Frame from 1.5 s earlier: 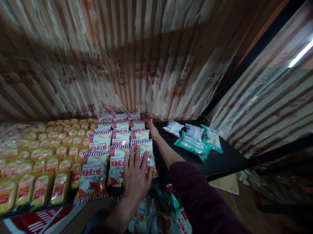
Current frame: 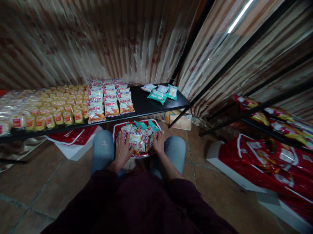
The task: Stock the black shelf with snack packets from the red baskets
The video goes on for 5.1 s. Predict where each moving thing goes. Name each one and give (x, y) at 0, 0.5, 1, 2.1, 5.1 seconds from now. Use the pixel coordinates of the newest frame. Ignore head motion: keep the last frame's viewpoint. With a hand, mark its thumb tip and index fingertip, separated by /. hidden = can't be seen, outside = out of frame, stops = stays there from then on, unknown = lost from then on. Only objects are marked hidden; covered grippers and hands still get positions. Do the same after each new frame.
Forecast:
left hand: (133, 145)/(129, 134) (136, 139)/(132, 130) (138, 140)/(131, 130) (133, 142)/(129, 133) (136, 137)/(132, 128)
right hand: (155, 133)/(157, 130) (152, 134)/(158, 130) (150, 132)/(152, 128) (157, 132)/(154, 131) (157, 123)/(156, 127)

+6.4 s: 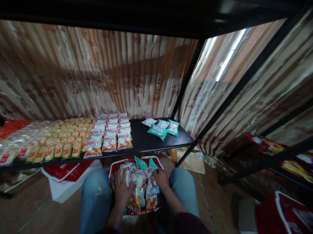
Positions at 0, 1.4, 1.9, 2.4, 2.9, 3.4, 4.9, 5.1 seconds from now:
cream snack packet with striped edges: (127, 175) (127, 175) (127, 175) (132, 174) (138, 177) (139, 174) (142, 172) (142, 169)
left hand: (129, 181)/(125, 170) (130, 182)/(122, 171) (128, 181)/(123, 170) (134, 181)/(132, 169) (136, 186)/(140, 173) (136, 186)/(142, 174) (138, 184)/(138, 171) (135, 179)/(136, 171)
right hand: (157, 171)/(157, 171) (153, 168)/(152, 170) (152, 169)/(151, 172) (155, 166)/(153, 167) (152, 167)/(149, 167) (150, 163)/(146, 162) (149, 160)/(145, 159) (149, 160)/(146, 157)

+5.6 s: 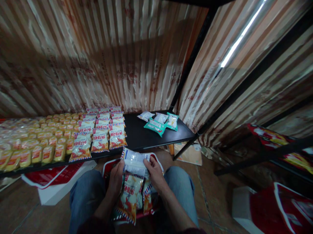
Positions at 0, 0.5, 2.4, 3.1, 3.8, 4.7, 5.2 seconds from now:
cream snack packet with striped edges: (135, 162) (142, 158) (133, 162) (132, 167) (146, 174) (145, 179) (142, 173)
left hand: (124, 161)/(128, 164) (132, 154)/(133, 153) unknown
right hand: (145, 160)/(143, 157) (151, 157)/(149, 156) (136, 174)/(139, 159) (131, 187)/(139, 164) (147, 185)/(148, 169) (151, 176)/(146, 169) (147, 162)/(144, 159)

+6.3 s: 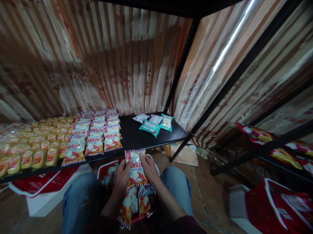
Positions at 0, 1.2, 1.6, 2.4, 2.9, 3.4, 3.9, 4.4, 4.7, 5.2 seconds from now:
cream snack packet with striped edges: (136, 166) (142, 151) (142, 151) (142, 149) (145, 148) (140, 147) (136, 148) (133, 147) (133, 145) (133, 143)
left hand: (132, 160)/(132, 160) (140, 155)/(136, 153) (141, 155)/(138, 153) (140, 151)/(138, 150) (141, 154)/(136, 149) (141, 152)/(140, 148) (136, 153)/(137, 152) (133, 151)/(135, 150) (132, 155)/(132, 150) (128, 146)/(133, 142)
right hand: (140, 154)/(137, 159) (145, 157)/(143, 154) (146, 157)/(144, 154) (148, 157)/(146, 152) (150, 156)/(149, 150) (138, 167)/(143, 151) (136, 168)/(139, 153) (138, 162)/(135, 151) (140, 159)/(135, 151) (135, 157)/(137, 143)

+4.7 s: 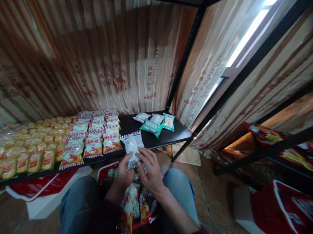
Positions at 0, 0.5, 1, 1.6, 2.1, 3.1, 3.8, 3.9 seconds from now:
cream snack packet with striped edges: (134, 148) (133, 146) (134, 139) (136, 133) (136, 132) (131, 123) (134, 118) (134, 118)
left hand: (133, 158)/(132, 152) (128, 149)/(133, 144) (128, 145)/(127, 138) (135, 145)/(133, 135) (135, 146)/(133, 134) (135, 135)/(130, 126) (136, 126)/(135, 121) (136, 125)/(135, 121)
right hand: (140, 163)/(136, 155) (135, 161)/(138, 146) (133, 149)/(137, 138) (140, 137)/(141, 132) (141, 135)/(141, 132) (135, 125)/(135, 125) unknown

